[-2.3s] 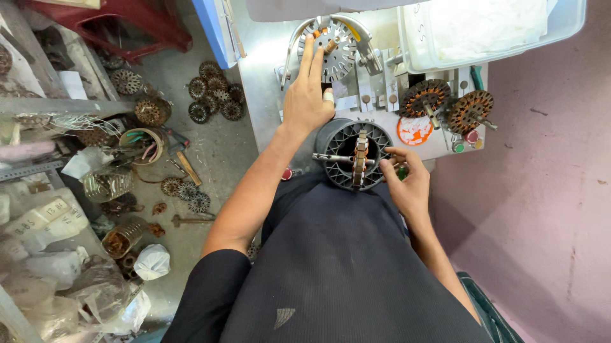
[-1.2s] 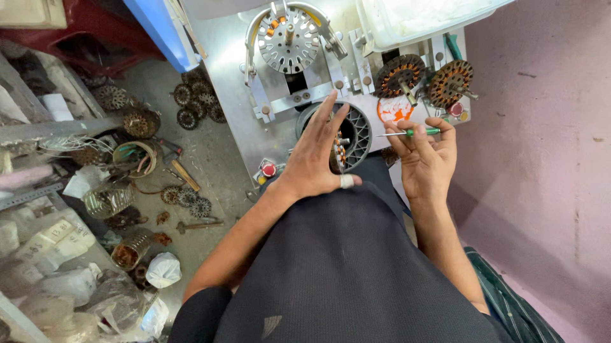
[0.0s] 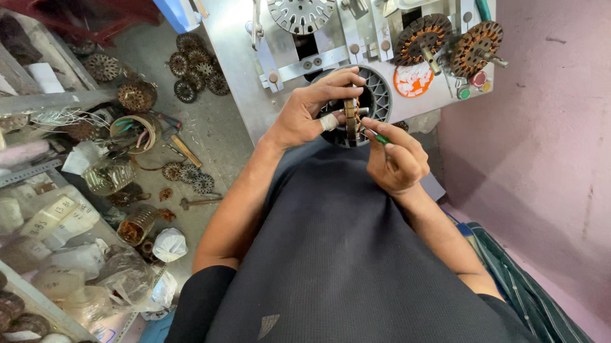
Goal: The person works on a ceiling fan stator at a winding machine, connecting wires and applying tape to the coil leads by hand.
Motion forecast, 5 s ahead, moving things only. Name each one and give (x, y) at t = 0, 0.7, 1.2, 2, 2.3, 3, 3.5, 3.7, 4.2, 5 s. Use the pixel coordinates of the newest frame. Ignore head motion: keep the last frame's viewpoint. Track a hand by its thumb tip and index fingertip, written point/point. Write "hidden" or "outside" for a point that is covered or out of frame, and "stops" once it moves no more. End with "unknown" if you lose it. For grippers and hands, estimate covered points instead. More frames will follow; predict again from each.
copper-wound stator with shaft: (351, 116) (355, 115) (355, 116) (353, 115) (352, 112) (354, 105) (346, 99) (346, 99) (346, 99) (343, 118)
green-handled screwdriver: (378, 136) (394, 124) (366, 101) (378, 113) (443, 103) (443, 106) (442, 108) (418, 144) (367, 153) (372, 141)
small white insulation strip: hidden hidden hidden hidden hidden hidden hidden (379, 132) (347, 143) (349, 121)
left hand: (341, 121)/(359, 94) (342, 114)/(358, 92) (341, 111)/(356, 90) (343, 111)/(356, 90) (342, 112)/(359, 88) (379, 140)/(365, 69) (392, 134)/(388, 113) (373, 133)/(373, 124) (336, 145)/(343, 137) (328, 122)/(347, 96)
right hand: (366, 131)/(392, 147) (375, 119)/(410, 108) (365, 101)/(373, 70) (366, 108)/(373, 88) (415, 99)/(441, 84) (409, 83)/(411, 77) (419, 102)/(417, 96) (383, 136)/(388, 128) (353, 142)/(353, 139) (353, 124)/(355, 118)

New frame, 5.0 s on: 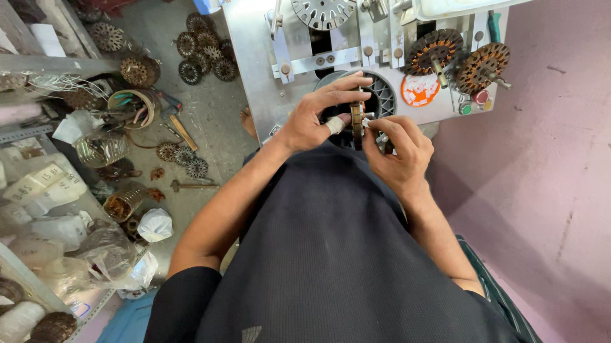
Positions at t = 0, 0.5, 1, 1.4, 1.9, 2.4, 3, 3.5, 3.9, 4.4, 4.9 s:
partly wound silver stator: (324, 8) (324, 8) (324, 8) (324, 8) (324, 8) (342, 9) (335, 8) outside outside outside outside
green-handled screwdriver: (388, 146) (378, 137) (390, 111) (390, 105) (425, 99) (472, 101) (472, 101) hidden hidden hidden hidden
left hand: (343, 121)/(368, 98) (346, 119)/(364, 100) (347, 128)/(359, 97) (341, 125)/(356, 95) (335, 128)/(350, 82) (348, 64)/(332, 13) (355, 50)/outside (357, 31)/outside (358, 17)/outside (357, 16)/outside (292, 109)/(278, 95)
right hand: (369, 126)/(373, 121) (366, 126)/(366, 117) (365, 125)/(366, 113) (361, 123)/(369, 110) (415, 108)/(415, 81) (388, 97)/(392, 79) (406, 94)/(411, 80) (426, 78)/(433, 63) (434, 78)/(440, 63) (502, 36)/(509, 32) (475, 30)/(482, 25)

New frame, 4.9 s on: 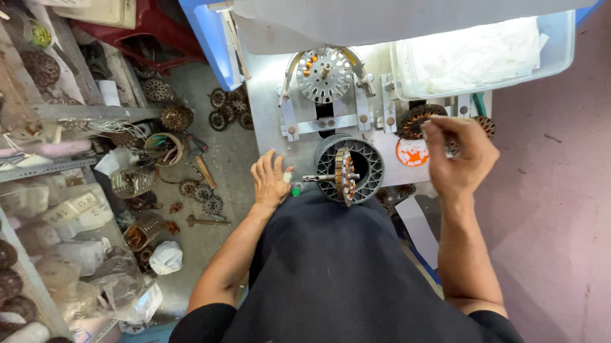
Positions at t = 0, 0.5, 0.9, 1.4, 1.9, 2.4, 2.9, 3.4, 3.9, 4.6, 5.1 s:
left hand: (296, 162)/(286, 150) (280, 133)/(271, 127) (310, 50)/(311, 45) (302, 36)/(302, 28) (303, 39)/(301, 29) (303, 42)/(303, 36) (301, 43)/(303, 38) (283, 74)/(282, 70) (299, 188)/(291, 180) (303, 193)/(295, 177) (314, 150)/(307, 127)
right hand: (430, 117)/(434, 114) (446, 81)/(452, 68) (359, 111)/(360, 89) (362, 50)/(361, 50) (335, 69)/(329, 62) (342, 93)/(354, 63) (327, 108)/(350, 70) (344, 110)/(357, 86) (453, 83)/(465, 76) (442, 65)/(462, 38) (464, 65)/(471, 50)

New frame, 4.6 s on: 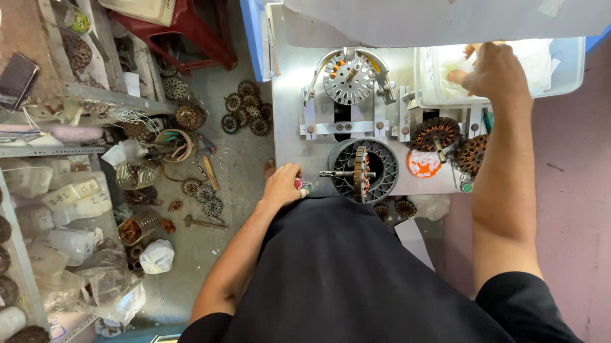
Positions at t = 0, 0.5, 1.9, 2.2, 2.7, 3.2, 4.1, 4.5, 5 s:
bunch of white insulation strips: hidden (484, 72) (403, 152) (413, 153) hidden hidden hidden hidden hidden
small white insulation strip: hidden hidden hidden hidden (382, 166) (367, 163) (364, 183) (363, 177) (364, 170)
left hand: (306, 193)/(299, 177) (323, 147)/(318, 125) (399, 154)/(406, 143) (406, 177)/(414, 166) (374, 165)/(382, 155) (360, 166)/(360, 159) (357, 187)/(356, 180) (355, 184)/(356, 178) (354, 174)/(352, 164)
right hand: (450, 79)/(469, 57) (471, 79)/(478, 66) (404, 159)/(396, 138) (421, 159)/(405, 160) (414, 152)/(401, 169) (392, 159)/(384, 166) (367, 188)/(371, 185) (369, 182)/(371, 172) (368, 168)/(369, 164)

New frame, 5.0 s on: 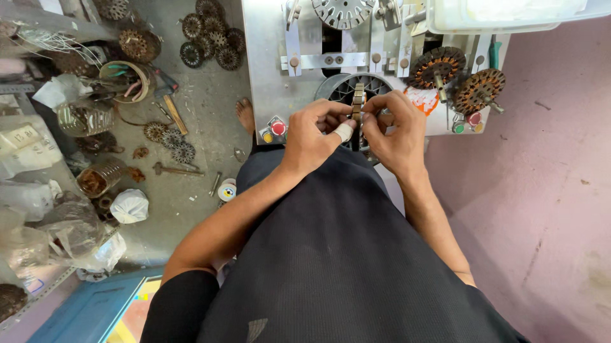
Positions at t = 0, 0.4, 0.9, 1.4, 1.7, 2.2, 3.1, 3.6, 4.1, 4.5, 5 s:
copper-wound stator with shaft: (358, 114) (356, 117) (360, 118) (363, 117) (369, 105) (369, 105) (369, 105) (369, 121) (366, 114) (367, 116) (379, 99)
small white insulation strip: hidden hidden hidden hidden hidden (376, 120) (369, 136) (371, 104) (367, 111) (366, 113) hidden
left hand: (351, 122)/(349, 109) (347, 116)/(350, 110) (349, 119)/(347, 112) (351, 117)/(352, 109) (380, 148)/(384, 128) (363, 116)/(357, 118) (363, 143)/(365, 136) (365, 162)/(369, 80) (361, 149)/(372, 86) (349, 117)/(351, 110) (383, 145)/(392, 136)
right hand: (368, 113)/(370, 108) (368, 117)/(372, 111) (365, 118)/(368, 115) (365, 122)/(367, 113) (421, 110)/(374, 103) (379, 132)/(397, 120) (369, 142)/(376, 135) (375, 109)/(380, 97) (368, 120)/(373, 107) (371, 120)/(374, 113) (428, 98)/(374, 93)

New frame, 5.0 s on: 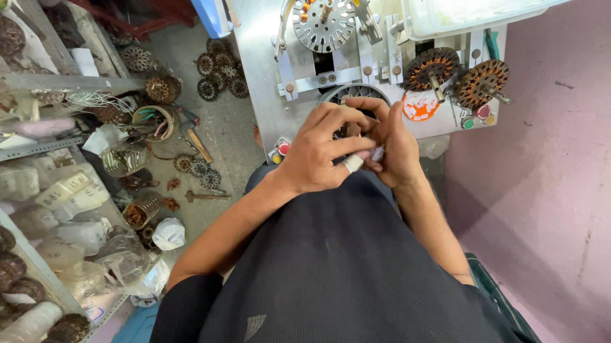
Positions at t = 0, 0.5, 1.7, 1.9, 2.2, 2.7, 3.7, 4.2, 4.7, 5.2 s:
copper-wound stator with shaft: (347, 130) (347, 130) (347, 130) (347, 130) (347, 130) (347, 130) (345, 124) (345, 113) stops
bunch of white insulation strips: (378, 153) (375, 154) hidden hidden hidden hidden hidden (380, 147) (378, 173) hidden
small white insulation strip: hidden hidden (354, 138) (357, 131) (355, 133) (351, 122) (350, 124) hidden hidden hidden
small white insulation strip: hidden hidden hidden hidden hidden hidden hidden hidden (366, 143) (362, 125)
left hand: (362, 154)/(368, 144) (344, 161)/(366, 146) (347, 135)/(348, 128) (348, 132)/(349, 122) (347, 139)/(347, 132) (346, 131)/(347, 121) (337, 132)/(334, 109) (340, 133)/(343, 120) (362, 142)/(361, 134) (350, 123)/(359, 110)
right hand: (403, 103)/(354, 104) (390, 110)/(356, 121) (361, 144)/(362, 134) (365, 133)/(367, 129) (361, 138)/(364, 133) (357, 129)/(359, 116) (356, 129)/(358, 119) (392, 100)/(358, 101) (387, 121)/(361, 110) (370, 127)/(373, 122)

